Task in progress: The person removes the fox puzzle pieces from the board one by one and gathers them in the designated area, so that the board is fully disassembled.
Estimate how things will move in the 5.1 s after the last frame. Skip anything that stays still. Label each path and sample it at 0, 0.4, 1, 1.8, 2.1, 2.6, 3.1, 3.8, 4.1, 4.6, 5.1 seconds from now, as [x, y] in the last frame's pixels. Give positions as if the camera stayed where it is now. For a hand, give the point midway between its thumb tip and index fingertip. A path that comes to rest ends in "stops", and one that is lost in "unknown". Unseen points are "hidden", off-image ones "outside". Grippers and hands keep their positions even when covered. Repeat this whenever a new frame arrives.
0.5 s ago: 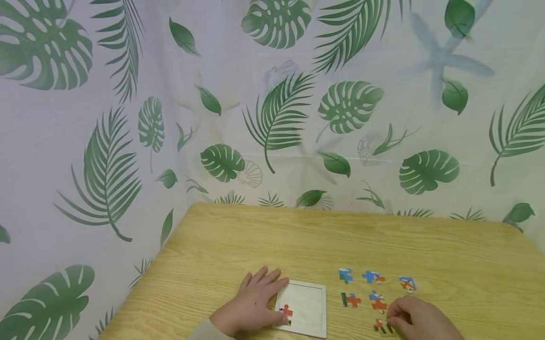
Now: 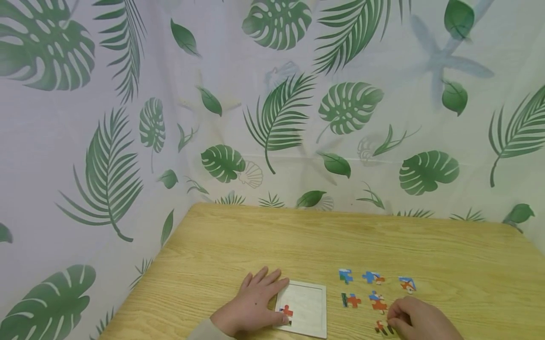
right hand: [386, 307] [387, 305] [367, 297] [334, 291] [323, 293] [303, 299] [297, 299] [295, 303] [295, 303] [296, 300] [295, 297]

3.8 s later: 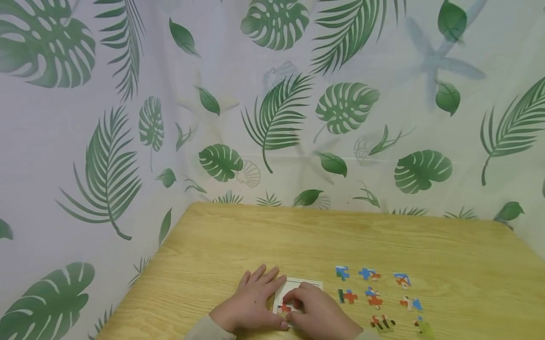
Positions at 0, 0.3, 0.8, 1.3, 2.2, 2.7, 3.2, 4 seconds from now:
red and green fox puzzle corner piece: [284, 313] [284, 313] [284, 312] [285, 313] [329, 319] [350, 322] stops
right hand: [292, 300] [293, 299] [294, 297] [293, 293] [332, 296] [350, 299] stops

